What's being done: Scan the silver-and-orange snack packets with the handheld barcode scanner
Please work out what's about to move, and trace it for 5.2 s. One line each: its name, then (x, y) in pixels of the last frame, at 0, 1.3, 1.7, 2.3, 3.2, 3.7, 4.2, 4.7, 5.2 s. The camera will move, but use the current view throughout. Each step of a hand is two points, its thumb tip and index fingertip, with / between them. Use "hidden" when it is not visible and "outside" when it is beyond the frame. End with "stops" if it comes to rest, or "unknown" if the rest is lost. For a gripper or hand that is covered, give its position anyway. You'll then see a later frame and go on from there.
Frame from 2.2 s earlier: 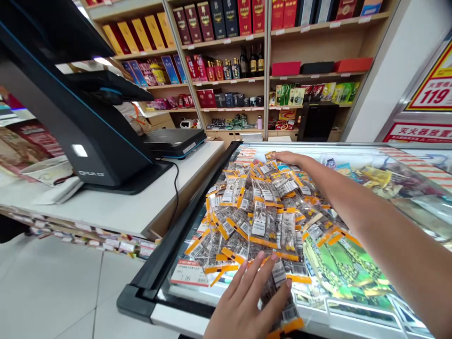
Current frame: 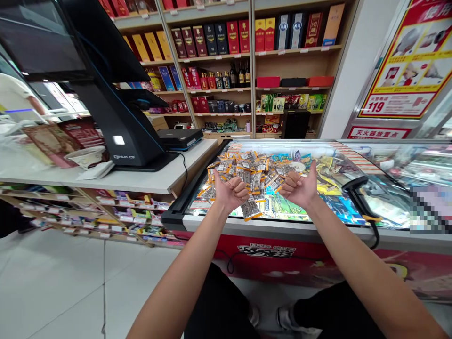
black handheld barcode scanner: (357, 195) (289, 182) (259, 157) (276, 166) (272, 164) (274, 168) (277, 174) (281, 175) (278, 173)
silver-and-orange snack packet: hidden hidden (300, 181) (309, 153) (322, 158) (329, 162) stops
silver-and-orange snack packet: hidden hidden hidden (291, 162) (291, 162) (291, 163) (302, 158) (303, 153) (306, 154)
left hand: (215, 167)/(229, 188) (297, 188)/(296, 182) (265, 153)/(265, 156) (281, 162)/(282, 165) (277, 158)/(279, 164) (280, 161)/(281, 167) (285, 167)/(284, 173) (291, 173)/(284, 178) (287, 168)/(282, 173)
right hand: (319, 159)/(305, 183) (303, 175)/(289, 175) (302, 172)/(305, 169) (312, 149)/(314, 152) unknown

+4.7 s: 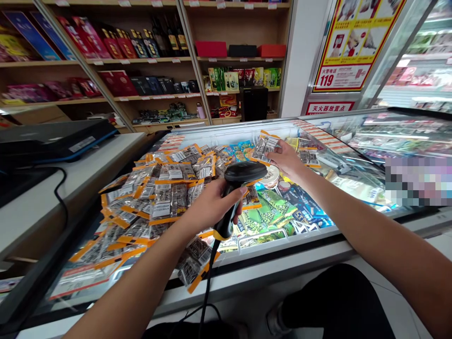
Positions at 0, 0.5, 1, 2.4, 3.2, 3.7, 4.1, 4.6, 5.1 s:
black handheld barcode scanner: (235, 192) (228, 190) (218, 180) (217, 179) (216, 179) (219, 181) (227, 188) (220, 183) (218, 183)
silver-and-orange snack packet: hidden hidden (242, 178) (261, 147) (291, 150) (289, 156) hidden hidden hidden
silver-and-orange snack packet: (251, 198) (251, 198) (251, 198) (251, 198) (251, 198) (255, 185) (265, 167) (288, 147) (294, 154)
left hand: (250, 189)/(241, 198) (241, 181)/(236, 191) (226, 169)/(227, 179) (222, 167)/(228, 179) (221, 166)/(226, 178) (226, 169)/(228, 182) (238, 178)/(236, 189) (230, 171)/(228, 182) (228, 170)/(227, 182)
right hand: (265, 155)/(268, 146) (274, 151)/(277, 140) (267, 154)/(268, 148) (258, 155)/(262, 148) (282, 153)/(290, 139) (259, 194)/(257, 168) (268, 178)/(266, 150) (286, 159)/(293, 129) (301, 144)/(303, 140)

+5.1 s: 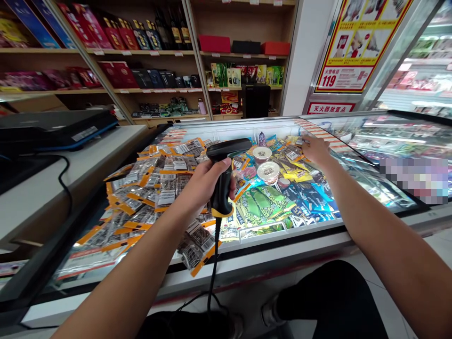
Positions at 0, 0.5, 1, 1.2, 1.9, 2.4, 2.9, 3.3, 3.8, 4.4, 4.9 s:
black handheld barcode scanner: (223, 172) (222, 171) (221, 171) (221, 170) (223, 173) (217, 169) (219, 171) (223, 173) (222, 173) (212, 165) (212, 165)
silver-and-orange snack packet: hidden hidden (242, 178) (249, 177) (254, 152) (302, 146) hidden hidden hidden hidden hidden
silver-and-orange snack packet: hidden hidden hidden hidden hidden hidden (244, 170) (260, 158) (260, 150) (292, 148) hidden
left hand: (233, 160)/(231, 172) (230, 158)/(229, 170) (229, 158)/(230, 170) (229, 158)/(229, 171) (232, 160)/(231, 173) (224, 155)/(227, 166) (227, 157)/(227, 168) (232, 160)/(231, 173) (227, 157)/(232, 171) (215, 151)/(220, 164) (215, 150)/(221, 166)
right hand: (302, 141)/(304, 138) (296, 149)/(305, 142) (239, 183)/(239, 181) (255, 171)/(253, 170) (262, 159)/(264, 156) (298, 143)/(303, 137) (250, 173)/(245, 165) (259, 166)/(264, 152) (260, 160)/(263, 151) (282, 154)/(291, 136) (233, 183)/(234, 172)

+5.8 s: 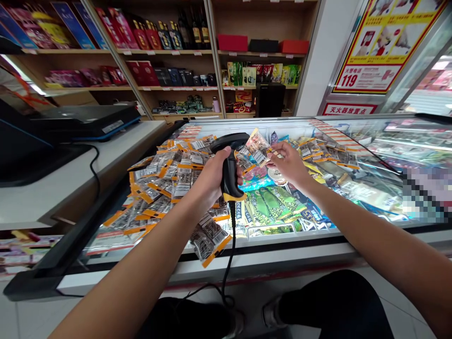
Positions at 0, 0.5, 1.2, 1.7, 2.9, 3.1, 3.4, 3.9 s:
black handheld barcode scanner: (229, 163) (228, 163) (225, 158) (228, 162) (242, 174) (240, 172) (239, 169) (236, 166)
silver-and-orange snack packet: hidden hidden (246, 165) (255, 167) (274, 156) stops
left hand: (232, 148)/(237, 162) (232, 147)/(236, 161) (226, 143)/(231, 158) (231, 146)/(236, 161) (251, 162)/(250, 176) (250, 160)/(248, 175) (246, 158)/(246, 170) (243, 153)/(246, 164)
right hand: (268, 153)/(270, 150) (269, 152)/(272, 149) (248, 182)/(241, 165) (254, 174)/(261, 162) (277, 146)/(277, 151) (276, 145)/(277, 148) (278, 144)/(279, 147) (271, 159)/(271, 147)

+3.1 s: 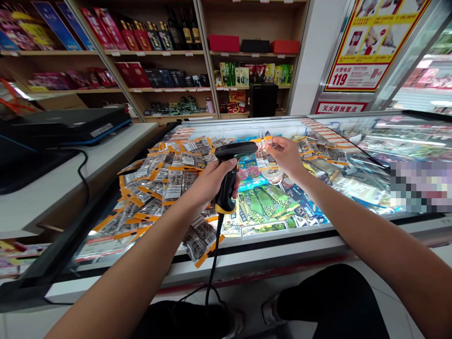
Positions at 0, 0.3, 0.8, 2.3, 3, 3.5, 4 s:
black handheld barcode scanner: (230, 172) (228, 170) (226, 166) (213, 162) (238, 176) (241, 178) (242, 177)
left hand: (238, 160)/(237, 175) (235, 159)/(236, 171) (231, 154)/(236, 164) (216, 147)/(221, 163) (246, 178)/(243, 186) (249, 182)/(244, 191) (249, 183)/(242, 191)
right hand: (266, 145)/(267, 148) (268, 144)/(269, 147) (262, 159)/(262, 147) unknown

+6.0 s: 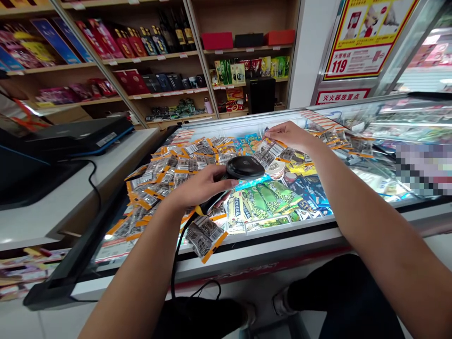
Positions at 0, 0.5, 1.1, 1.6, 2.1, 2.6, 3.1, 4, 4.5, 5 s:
black handheld barcode scanner: (232, 178) (223, 165) (205, 156) (227, 173) (228, 178) (229, 179) (202, 155) (207, 159) (229, 172) (229, 174)
silver-and-orange snack packet: (268, 152) (280, 133) hidden hidden hidden hidden hidden hidden hidden hidden
silver-and-orange snack packet: hidden hidden (230, 163) (260, 147) (259, 149) (260, 149) (291, 139) hidden hidden hidden
silver-and-orange snack packet: hidden hidden hidden hidden hidden hidden (225, 154) (226, 158) (258, 135) (257, 135)
left hand: (237, 184)/(230, 188) (229, 165)/(224, 174) (205, 144)/(213, 157) (233, 178)/(226, 183) (234, 185)/(226, 189) (236, 187)/(226, 190) (203, 144)/(209, 154) (210, 147)/(213, 159) (235, 164)/(235, 175) (235, 164)/(237, 176)
right hand: (264, 134)/(265, 141) (288, 116)/(287, 123) (235, 159)/(241, 149) (260, 145)/(255, 136) (261, 144)/(256, 138) (262, 147)/(256, 140) (297, 133)/(304, 127) (239, 162)/(242, 156) (268, 131)/(262, 128) (268, 132)/(264, 129)

